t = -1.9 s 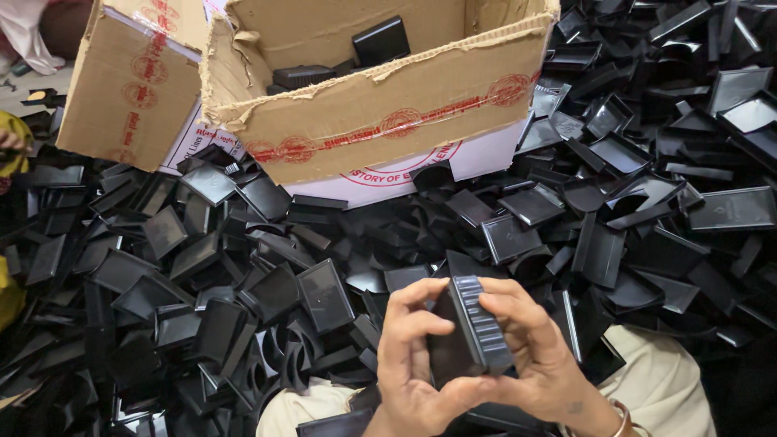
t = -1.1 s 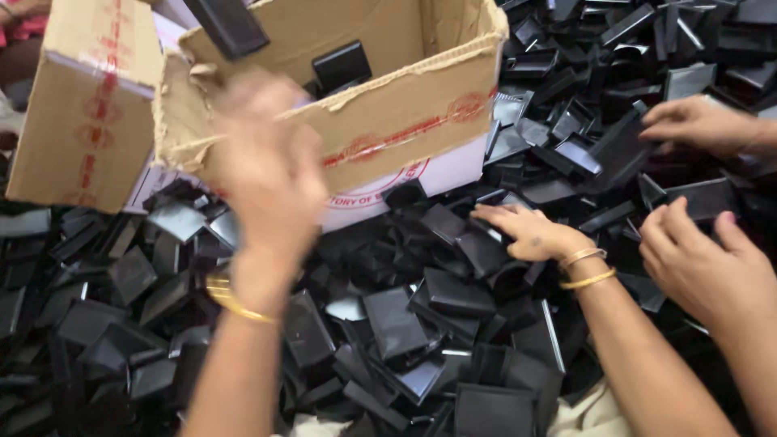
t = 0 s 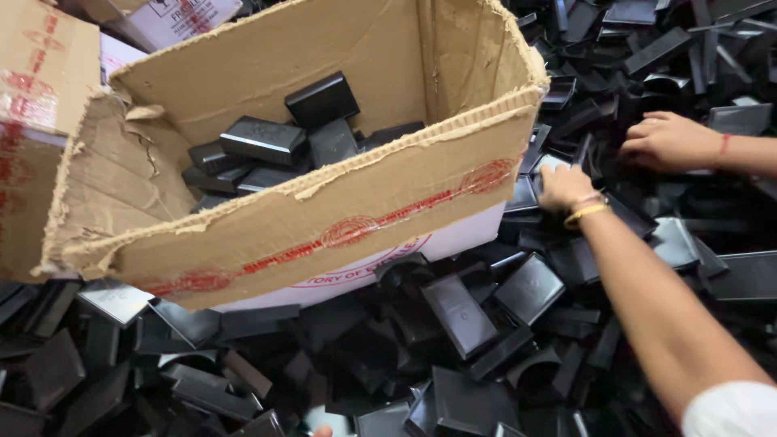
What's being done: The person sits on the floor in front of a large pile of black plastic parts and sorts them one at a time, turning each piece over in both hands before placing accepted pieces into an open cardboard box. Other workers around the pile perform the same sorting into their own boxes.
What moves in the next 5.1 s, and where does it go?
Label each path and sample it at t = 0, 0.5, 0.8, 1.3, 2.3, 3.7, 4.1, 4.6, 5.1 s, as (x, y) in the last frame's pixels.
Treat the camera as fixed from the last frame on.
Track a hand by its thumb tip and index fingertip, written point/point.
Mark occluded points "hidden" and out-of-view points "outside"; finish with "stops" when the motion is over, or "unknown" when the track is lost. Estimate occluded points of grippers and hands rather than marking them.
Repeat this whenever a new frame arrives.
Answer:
black ribbed plastic case: hidden (509, 387) outside outside outside outside outside outside (218, 81)
left hand: (333, 426)/(327, 403) outside outside outside outside outside outside outside (341, 311)/(311, 278)
right hand: (532, 200)/(538, 170) outside/(490, 334) outside outside outside outside outside outside (567, 190)/(569, 178)

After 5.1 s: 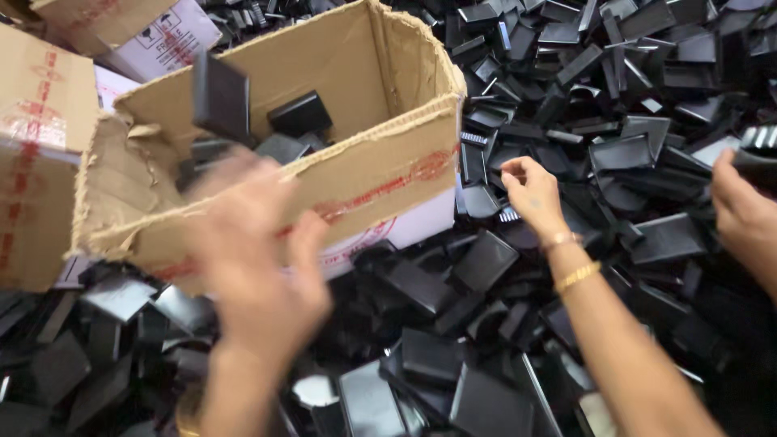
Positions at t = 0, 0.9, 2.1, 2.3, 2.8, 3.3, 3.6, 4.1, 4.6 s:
black ribbed plastic case: (222, 97) (250, 153) (250, 153) (250, 153) (250, 153) hidden hidden hidden hidden
black ribbed plastic case: hidden (483, 192) outside outside (219, 67) (211, 178) stops
black ribbed plastic case: hidden hidden hidden hidden hidden (488, 229) (425, 388) outside outside
left hand: (321, 231)/(301, 197) (491, 287)/(491, 254) outside outside (265, 245)/(228, 199) (388, 371)/(382, 355) (464, 418)/(392, 353) outside outside
right hand: (499, 172)/(500, 163) (470, 205)/(476, 195) outside outside (494, 230)/(493, 205) (477, 250)/(476, 234) (453, 420)/(447, 400) (480, 419)/(437, 367) outside/(433, 424)

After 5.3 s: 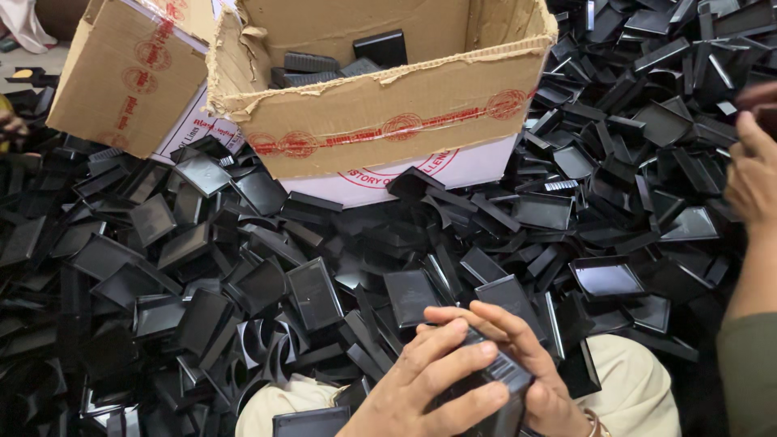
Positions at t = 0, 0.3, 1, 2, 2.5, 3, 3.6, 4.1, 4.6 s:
black ribbed plastic case: (488, 370) (479, 346) (369, 45) (351, 58) stops
black ribbed plastic case: hidden hidden (547, 184) (494, 299) (458, 352) (457, 353) (493, 329) (483, 352) (359, 10)
left hand: (467, 411)/(492, 389) (449, 371)/(443, 322) (448, 165)/(462, 147) (508, 324)/(480, 273) (484, 394)/(458, 341) (484, 397)/(469, 352) (460, 362)/(442, 317) (481, 367)/(448, 349) (368, 98)/(361, 35)
right hand: (546, 382)/(473, 304) (511, 330)/(484, 274) (531, 180)/(546, 163) (489, 323)/(494, 254) (479, 399)/(477, 305) (468, 408)/(465, 320) (515, 337)/(522, 280) (500, 361)/(504, 331) (550, 202)/(555, 187)

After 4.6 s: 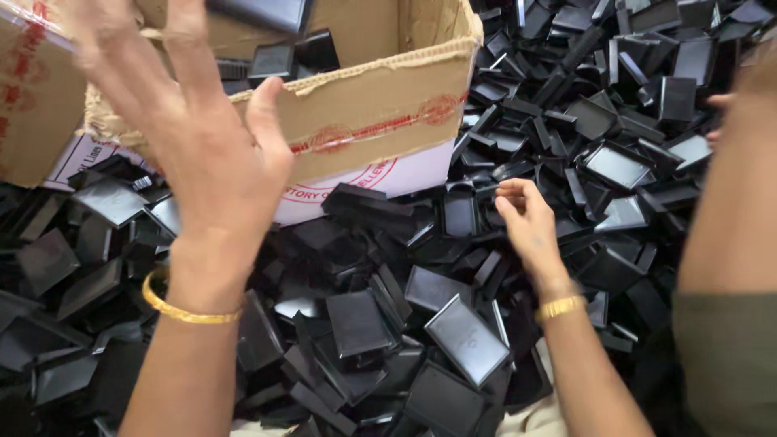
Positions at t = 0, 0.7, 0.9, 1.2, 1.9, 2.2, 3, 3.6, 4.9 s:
open cardboard box with torn rim: (297, 100) (297, 100) (297, 100) (297, 100) (297, 100) (297, 100) (297, 100) (297, 100) (303, 61)
black ribbed plastic case: (261, 12) (230, 57) (230, 57) (230, 57) (230, 57) (230, 57) (230, 57) hidden hidden
black ribbed plastic case: hidden (477, 158) (473, 169) (405, 321) (416, 390) (414, 402) (432, 411) (467, 384) outside
left hand: (275, 118)/(250, 46) (329, 329)/(326, 319) (357, 319)/(348, 299) (415, 323)/(370, 276) (433, 399)/(396, 348) (462, 411)/(426, 369) (398, 377)/(403, 355) (435, 409)/(423, 369) (322, 89)/(306, 28)
right hand: (496, 204)/(499, 189) (467, 178)/(481, 172) (465, 198)/(475, 189) (419, 352)/(426, 324) (480, 342)/(440, 314) (491, 387)/(442, 340) (514, 395)/(453, 342) (565, 318)/(487, 321) (421, 118)/(424, 91)

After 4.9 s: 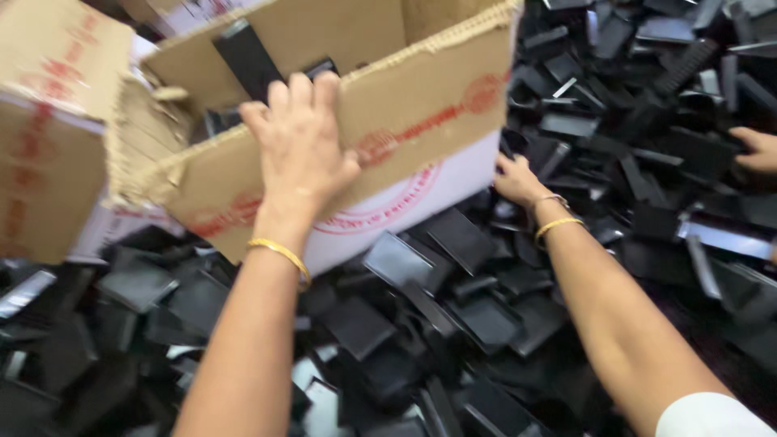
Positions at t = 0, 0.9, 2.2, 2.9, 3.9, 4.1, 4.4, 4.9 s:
open cardboard box with torn rim: (328, 127) (319, 162) (338, 164) stops
black ribbed plastic case: (249, 61) (227, 137) stops
black ribbed plastic case: (510, 152) (582, 374) hidden hidden (217, 109) (229, 145) (266, 163) (266, 163)
black ribbed plastic case: hidden hidden hidden hidden hidden (525, 201) (536, 238) outside
left hand: (353, 156)/(331, 87) (356, 218)/(321, 196) outside outside (394, 274)/(415, 244) (448, 316)/(487, 271) (440, 320)/(470, 267) outside
right hand: (476, 169)/(479, 135) (535, 346)/(560, 348) outside outside (530, 233)/(521, 201) (525, 259)/(507, 229) (531, 271)/(533, 217) outside/(592, 432)

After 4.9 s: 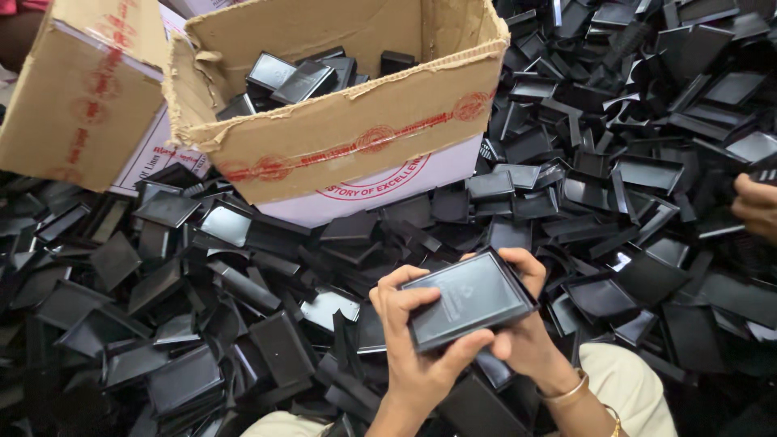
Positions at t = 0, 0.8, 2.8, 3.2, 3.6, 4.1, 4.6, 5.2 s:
black ribbed plastic case: (480, 297) (457, 324) (272, 112) (272, 112) (272, 112) hidden hidden hidden
black ribbed plastic case: hidden hidden hidden (496, 170) (500, 253) (480, 340) (503, 368) (506, 387)
black plastic lid: hidden hidden hidden hidden (372, 353) (435, 375) (472, 389) (460, 412)
black plastic lid with logo: (464, 300) (455, 315) hidden hidden hidden hidden hidden hidden
left hand: (489, 335)/(430, 291) (436, 350)/(421, 309) unknown
right hand: (502, 352)/(506, 247) (467, 332)/(467, 283) (485, 165)/(487, 147) (516, 179)/(501, 162) (507, 263)/(483, 218) (527, 346)/(505, 327) (523, 416)/(535, 365) outside/(545, 400)

